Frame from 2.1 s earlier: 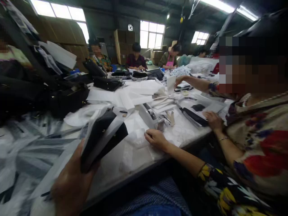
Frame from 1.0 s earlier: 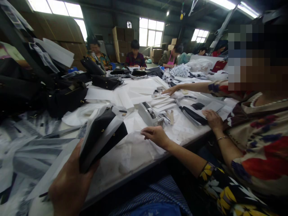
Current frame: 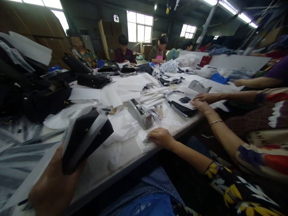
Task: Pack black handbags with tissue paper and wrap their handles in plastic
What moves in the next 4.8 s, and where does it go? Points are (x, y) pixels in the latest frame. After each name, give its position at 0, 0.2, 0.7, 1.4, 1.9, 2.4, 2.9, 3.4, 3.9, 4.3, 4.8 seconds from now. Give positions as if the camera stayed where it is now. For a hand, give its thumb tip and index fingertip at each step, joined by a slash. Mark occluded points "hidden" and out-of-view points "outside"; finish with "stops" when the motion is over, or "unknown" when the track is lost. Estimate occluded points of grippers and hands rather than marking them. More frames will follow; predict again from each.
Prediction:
black handbag with tissue and foam sheets: (87, 137) (87, 137) (74, 138) (68, 138) (69, 137) (74, 137) (74, 136) (74, 137) (82, 137) (77, 139) (90, 139)
left hand: (81, 155)/(61, 144) (81, 156)/(58, 144) (71, 157)/(42, 149) (63, 159)/(33, 151) (64, 157)/(34, 148) (69, 158)/(39, 148) (69, 158)/(41, 148) (69, 157)/(41, 146) (71, 159)/(52, 145) (65, 160)/(42, 149) (76, 160)/(60, 146)
right hand: (148, 138)/(147, 138) (143, 139)/(148, 137) (119, 138)/(116, 125) (137, 131)/(132, 131) (125, 150)/(119, 149) (141, 136)/(136, 133) (137, 139)/(138, 136) (124, 129)/(125, 128) (108, 156)/(108, 153) (114, 122)/(113, 121) (104, 113)/(103, 111)

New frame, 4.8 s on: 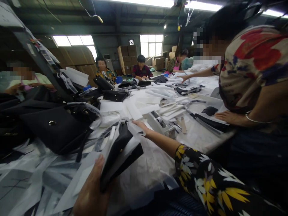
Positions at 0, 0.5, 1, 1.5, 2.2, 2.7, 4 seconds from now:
black handbag with tissue and foam sheets: (121, 153) (119, 166) (116, 164) (116, 159) (119, 166) stops
clear plastic strip: hidden hidden hidden (134, 195) (140, 202) stops
left hand: (109, 173)/(100, 159) (122, 186)/(132, 172) (121, 180)/(129, 166) (117, 177)/(124, 159) (128, 184)/(135, 169) (128, 183)/(135, 168) (126, 183)/(134, 166)
right hand: (128, 126)/(127, 124) (147, 131)/(143, 130) (131, 201)/(129, 190) (140, 200)/(136, 196) (136, 164)/(132, 161) unknown

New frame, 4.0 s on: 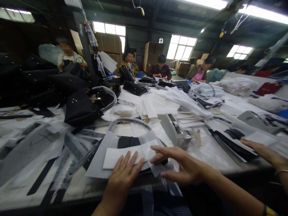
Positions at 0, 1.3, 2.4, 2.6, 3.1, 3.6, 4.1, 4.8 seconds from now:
small white tissue strip: hidden hidden (141, 125) (141, 123) (134, 117) (140, 124) (136, 127) hidden
right hand: (164, 171)/(153, 146) (141, 122)/(140, 122) (143, 121)/(139, 113) (142, 123)/(138, 115) (130, 126)/(129, 122) (138, 119)/(133, 116) (141, 117)/(136, 116) (138, 115)/(138, 107)

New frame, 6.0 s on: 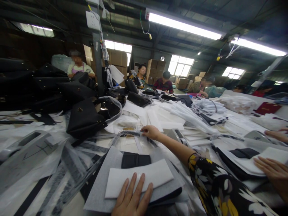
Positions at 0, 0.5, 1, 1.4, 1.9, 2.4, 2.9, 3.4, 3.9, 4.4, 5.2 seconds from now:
left hand: (144, 199)/(152, 185) (140, 200)/(153, 185) (140, 200)/(153, 185) (140, 200)/(152, 185) (153, 212)/(162, 189) (153, 208)/(162, 191) (153, 204)/(161, 189) (153, 204)/(161, 189) (151, 202)/(162, 189) (153, 201)/(163, 189) (153, 204)/(163, 190)
right hand: (143, 135)/(141, 132) (151, 142)/(149, 142) (165, 186)/(161, 187) (169, 208)/(162, 202) (170, 212)/(162, 204) outside outside outside outside (149, 165)/(150, 159) outside/(174, 208)

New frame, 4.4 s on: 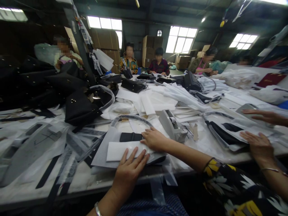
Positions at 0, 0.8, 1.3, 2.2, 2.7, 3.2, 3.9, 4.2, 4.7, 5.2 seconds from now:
clear plastic strip: (157, 190) (157, 190) (157, 187) (156, 182) (152, 178) (149, 155) (150, 151) (151, 150) (149, 148) (148, 147)
right hand: (140, 140)/(142, 136) (160, 177)/(153, 164) (160, 189)/(150, 184) (160, 184)/(150, 179) (158, 187)/(150, 187) (148, 147)/(144, 149) (145, 141)/(147, 138) (148, 137)/(146, 135) (174, 120)/(176, 125) unknown

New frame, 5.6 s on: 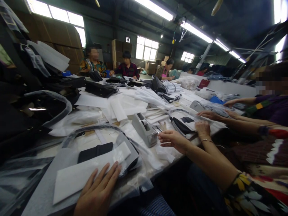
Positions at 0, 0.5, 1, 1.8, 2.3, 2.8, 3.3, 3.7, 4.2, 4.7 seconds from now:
black handbag with tissue and foam sheets: (92, 170) (92, 169) (93, 168) (92, 168) (94, 166) (96, 166) (93, 167) (98, 163) (97, 162) (89, 152)
clear plastic strip: (121, 162) (121, 161) (119, 159) (117, 162) (116, 160) (119, 159) (118, 152) (121, 152) (118, 160) (102, 148)
piece of clear tape: (159, 130) (159, 132) (134, 151) (120, 156) (118, 152) (118, 152) hidden hidden hidden hidden
left hand: (107, 185)/(120, 168) (109, 185)/(120, 168) (109, 184)/(121, 167) (115, 182)/(122, 167) (116, 182)/(122, 167) (110, 181)/(122, 166) (114, 179)/(120, 167) (60, 205)/(85, 177) (61, 210)/(81, 179) (57, 192)/(54, 171)
right hand: (159, 134)/(158, 136) (158, 138)/(159, 140) (137, 156)/(136, 155) (118, 159)/(116, 153) (114, 150)/(111, 142) (114, 153)/(110, 145) (113, 161)/(109, 156) (116, 181)/(111, 170) outside/(87, 212) (109, 187)/(107, 173)

